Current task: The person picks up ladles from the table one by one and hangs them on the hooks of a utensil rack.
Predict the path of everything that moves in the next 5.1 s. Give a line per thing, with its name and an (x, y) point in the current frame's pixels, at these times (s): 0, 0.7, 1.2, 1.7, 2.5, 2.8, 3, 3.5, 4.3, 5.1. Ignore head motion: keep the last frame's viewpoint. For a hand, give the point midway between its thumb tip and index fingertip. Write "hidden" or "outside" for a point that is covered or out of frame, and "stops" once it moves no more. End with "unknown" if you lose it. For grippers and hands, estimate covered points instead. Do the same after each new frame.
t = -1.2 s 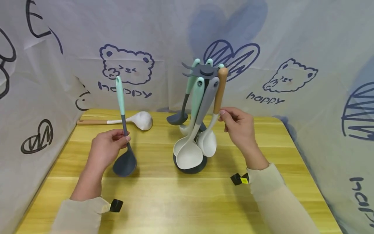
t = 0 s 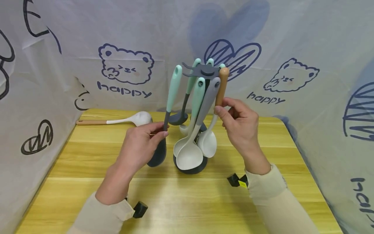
dark gray ladle with mint handle: (167, 118) (173, 117) (176, 117) (180, 114) stops
left hand: (167, 128) (172, 129) (174, 126) (180, 123) (180, 124) (169, 121) (153, 118) (123, 116) (117, 121) (118, 126)

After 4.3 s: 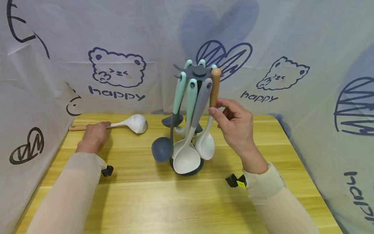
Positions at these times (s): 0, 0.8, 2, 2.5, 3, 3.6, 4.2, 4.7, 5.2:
white ladle with wooden handle: (110, 125) (109, 131) (111, 146) (111, 145) (118, 127) (146, 110) (156, 103) (161, 104) (164, 105)
left hand: (110, 125) (111, 130) (109, 131) (111, 136) (123, 122) (149, 107) (158, 102) (162, 106) (166, 105)

